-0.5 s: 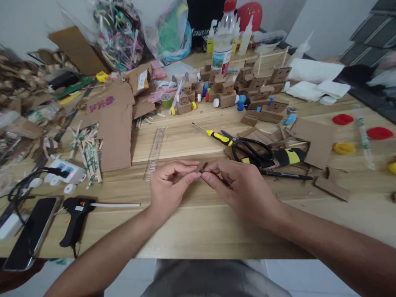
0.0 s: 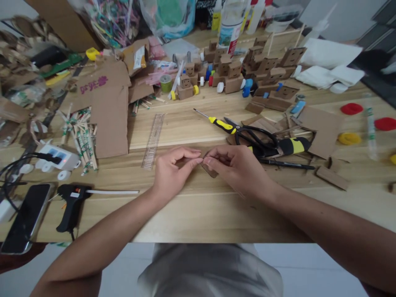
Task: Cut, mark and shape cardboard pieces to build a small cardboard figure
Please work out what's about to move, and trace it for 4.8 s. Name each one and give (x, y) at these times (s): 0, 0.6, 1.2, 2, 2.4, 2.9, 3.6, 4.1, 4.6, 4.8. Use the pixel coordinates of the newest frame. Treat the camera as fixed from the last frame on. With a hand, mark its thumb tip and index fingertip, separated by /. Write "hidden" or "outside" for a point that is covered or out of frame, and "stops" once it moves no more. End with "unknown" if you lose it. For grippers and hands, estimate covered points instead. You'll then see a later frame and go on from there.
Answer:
left hand: (205, 157)/(201, 159) (206, 160)/(203, 161) (206, 159)/(201, 157) (208, 163)/(203, 163) (209, 166)/(202, 166) (208, 161)/(203, 165) (204, 161)/(205, 160) (199, 156)/(204, 158) stops
right hand: (204, 159)/(209, 173) (205, 160)/(209, 173) (208, 160)/(210, 173) (210, 161)/(207, 175) (211, 165)/(209, 182) (211, 165)/(210, 179) (211, 159)/(221, 175) (208, 158)/(213, 174) (202, 160)/(209, 174) (201, 159)/(213, 173)

